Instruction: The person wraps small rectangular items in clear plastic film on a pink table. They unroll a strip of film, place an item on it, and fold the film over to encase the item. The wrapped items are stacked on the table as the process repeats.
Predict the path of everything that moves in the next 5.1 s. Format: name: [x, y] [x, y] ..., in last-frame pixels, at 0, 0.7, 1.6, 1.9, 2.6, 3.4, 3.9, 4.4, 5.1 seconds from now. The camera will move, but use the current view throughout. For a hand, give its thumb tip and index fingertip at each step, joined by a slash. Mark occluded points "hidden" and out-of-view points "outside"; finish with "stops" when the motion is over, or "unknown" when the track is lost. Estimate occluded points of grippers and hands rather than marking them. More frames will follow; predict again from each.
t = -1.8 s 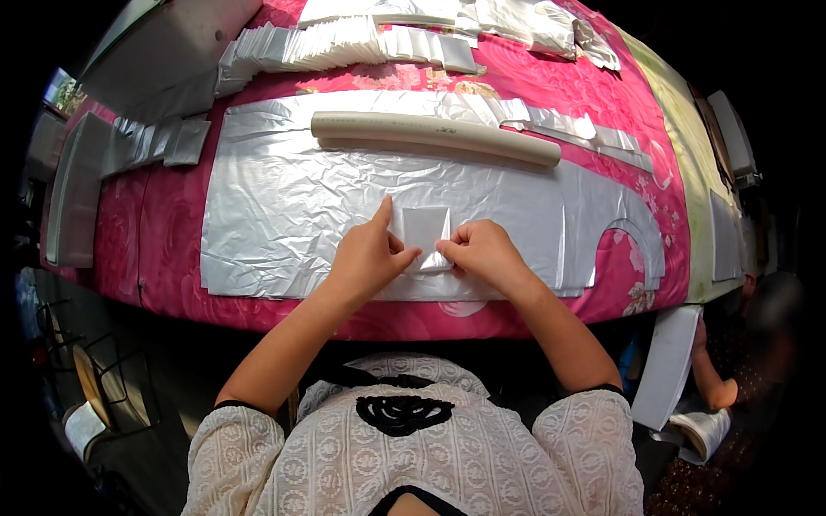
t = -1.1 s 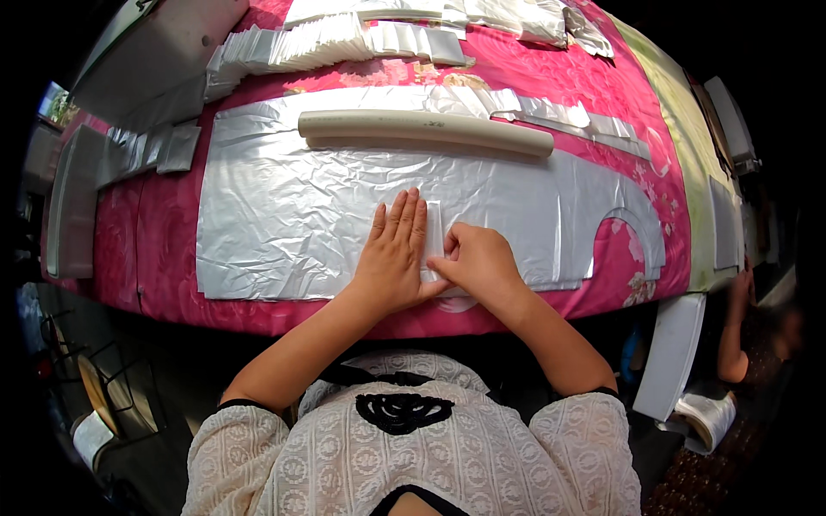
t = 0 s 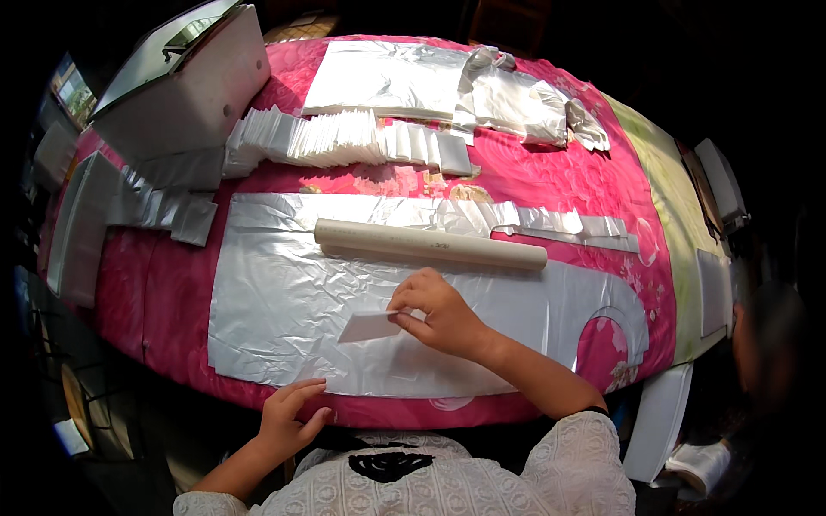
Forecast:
white plastic pipe: [432, 244] [432, 244] [443, 334] [450, 335] [462, 349] [478, 338] stops
small folded plastic packet: [372, 326] [455, 154] stops
clear plastic apron sheet: [387, 284] [387, 284] [387, 284] [495, 320] [397, 301] [376, 288] [396, 300] [404, 287] [415, 297]
left hand: [328, 411]/[325, 390] [321, 390]/[321, 368] [456, 377]/[451, 319] [470, 374]/[470, 324] [354, 326]/[357, 325] [252, 275]/[258, 258] [457, 349]/[456, 305] [454, 350]/[454, 305] [456, 345]/[448, 295]
right hand: [398, 315]/[398, 309] [459, 212]/[465, 189] [583, 300]/[587, 279] [620, 303]/[623, 295] [441, 428]/[460, 410] [466, 431]/[472, 426] [465, 425]/[479, 424] [501, 196]/[488, 199] [588, 208]/[550, 162]

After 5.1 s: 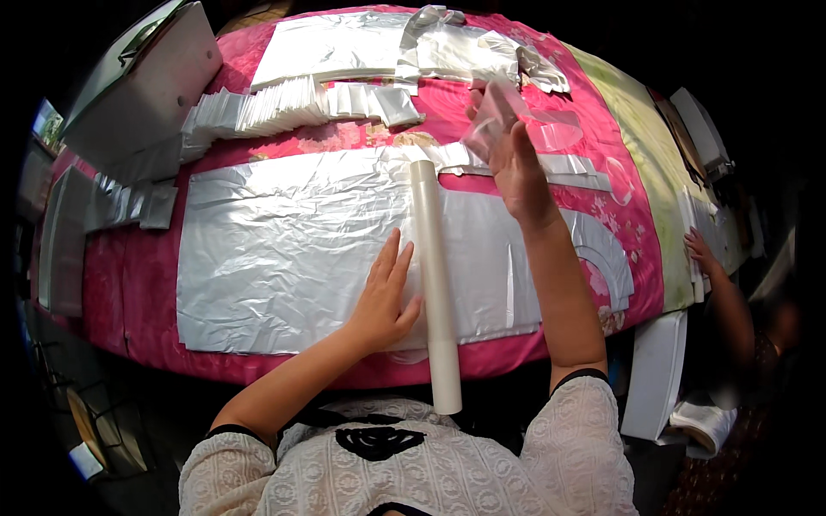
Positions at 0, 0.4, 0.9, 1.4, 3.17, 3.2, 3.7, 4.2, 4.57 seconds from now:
white plastic pipe: [436, 284] [436, 284] [431, 284] [265, 286] [313, 291] [314, 291] [329, 310] [324, 336] [326, 356]
clear plastic apron sheet: [361, 245] [325, 254] [301, 258] [286, 254] [327, 258] [326, 264] [340, 290] [332, 316] [399, 249]
left hand: [413, 295]/[399, 242] [272, 253]/[270, 241] [174, 305]/[165, 294] [174, 331]/[167, 314] [292, 355]/[328, 354] [291, 348]/[327, 350] [316, 387]/[320, 377] [307, 411]/[315, 399] [297, 433]/[304, 413]
right hand: [526, 126]/[488, 94] [337, 325]/[324, 239] [432, 343]/[427, 285] [264, 397]/[236, 369] [297, 255]/[310, 232] [297, 256]/[310, 232] [355, 205]/[362, 194] [378, 218]/[385, 227] [464, 172]/[468, 178]

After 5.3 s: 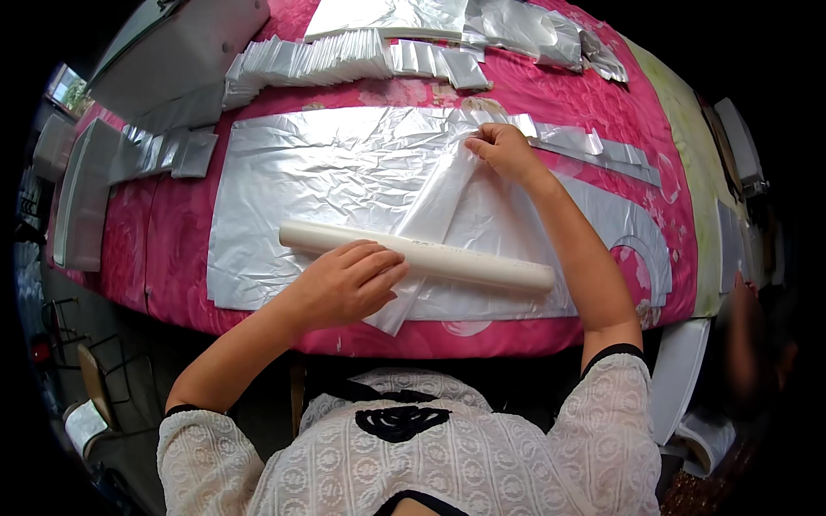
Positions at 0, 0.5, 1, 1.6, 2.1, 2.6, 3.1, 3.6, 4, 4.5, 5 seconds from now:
white plastic pipe: [417, 257] [407, 247] [561, 182] [419, 174] [429, 160] stops
clear plastic apron sheet: [431, 217] [425, 212] [429, 228] [419, 259] [421, 257] [422, 269] [419, 224] [423, 227] [423, 227] [425, 289] [425, 279]
left hand: [384, 298]/[403, 260] [425, 366]/[428, 300] [414, 362]/[435, 297] [419, 383]/[452, 371] [393, 359]/[422, 337] [391, 319]/[418, 283] [402, 276]/[400, 224] [430, 301]/[422, 245] [402, 274]/[412, 261] [410, 337]/[411, 316] [398, 306]/[411, 276]
right hand: [467, 143]/[471, 147] [438, 212]/[435, 186] [563, 207]/[571, 179] [442, 190]/[426, 160] [446, 299]/[416, 278] [441, 297]/[427, 281] [436, 244]/[440, 255] [441, 255]/[446, 213] [450, 254]/[432, 222] [446, 292]/[428, 284] [446, 288]/[434, 278]

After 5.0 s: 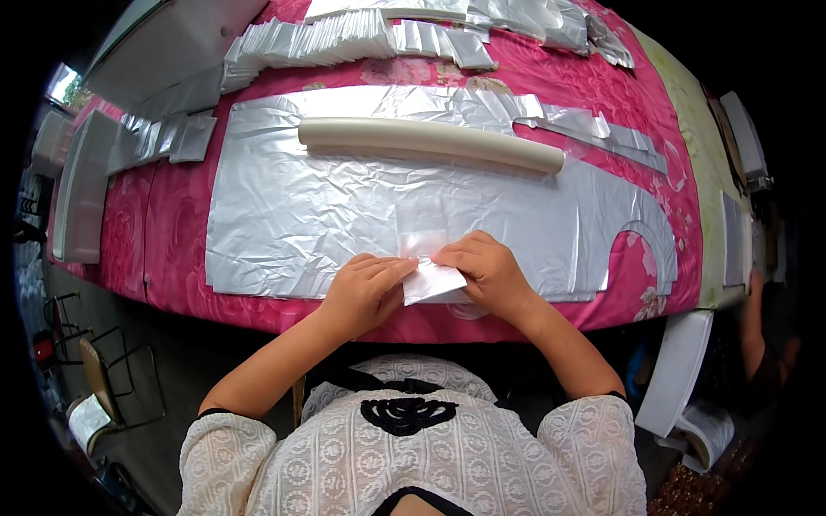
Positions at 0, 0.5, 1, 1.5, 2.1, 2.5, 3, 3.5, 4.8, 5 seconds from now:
white plastic pipe: [434, 139] [434, 139] [434, 139] [434, 139] [434, 139] [434, 139] [434, 139] [434, 139] [479, 211] [634, 223]
clear plastic apron sheet: [429, 262] [419, 229] [425, 273] [419, 240] [431, 238] [430, 239] [388, 270] [346, 301] [477, 48] [477, 48]
left hand: [401, 290]/[414, 258] [405, 256]/[380, 202] [402, 307]/[417, 261] [403, 250]/[378, 203] [450, 276]/[419, 206] [452, 287]/[416, 209] [337, 350]/[346, 349] [327, 339]/[325, 317] [403, 320]/[423, 294] [392, 326]/[407, 301]
right hand: [450, 271]/[438, 260] [439, 242]/[446, 247] [454, 282]/[441, 272] [440, 241]/[449, 248] [438, 242]/[448, 252] [447, 263]/[460, 250] [344, 286]/[349, 232] [368, 289]/[366, 279] [517, 286]/[537, 241] [623, 261]/[640, 245]

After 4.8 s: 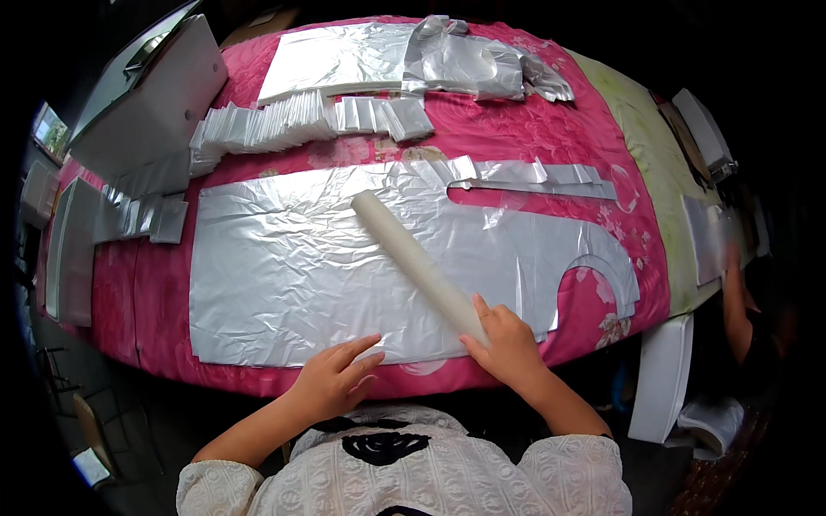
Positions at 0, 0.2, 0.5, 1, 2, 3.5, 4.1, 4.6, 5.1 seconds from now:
white plastic pipe: [426, 275] [584, 258] [562, 256] [383, 292] [423, 296] [445, 293] stops
clear plastic apron sheet: [387, 271] [387, 271] [387, 271] [387, 271] [387, 271] [362, 265] [367, 267] [375, 260] [373, 259]
left hand: [365, 379]/[378, 356] [358, 385]/[367, 363] [362, 377]/[370, 350] [401, 320]/[383, 260] [444, 327]/[435, 268] [242, 289]/[245, 286] [429, 302]/[429, 257] [429, 310]/[422, 263] unknown
right hand: [470, 338]/[484, 295] [577, 296]/[594, 276] [560, 301]/[560, 282] [427, 271]/[435, 234] [549, 260]/[555, 234] [450, 401]/[463, 393] [453, 403]/[462, 396] [439, 215]/[437, 230] [597, 108]/[576, 95]

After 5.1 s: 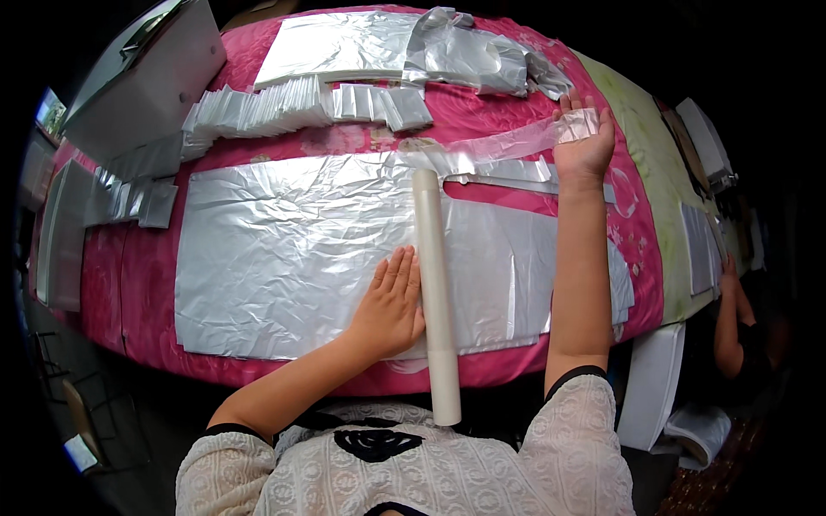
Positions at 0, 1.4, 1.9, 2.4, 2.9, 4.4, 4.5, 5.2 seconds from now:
white plastic pipe: [436, 294] [344, 287] [236, 296] [218, 294] [291, 264] [317, 348] [317, 348] [348, 377]
clear plastic apron sheet: [361, 252] [335, 253] [224, 249] [210, 250] [285, 213] [328, 322] [328, 322] [416, 253]
right hand: [599, 107]/[578, 93] [303, 384]/[280, 348] [218, 319]/[206, 292] [180, 277]/[204, 241] [246, 241]/[265, 211] [374, 224]/[380, 229] [373, 227]/[379, 232] [472, 170]/[472, 174]

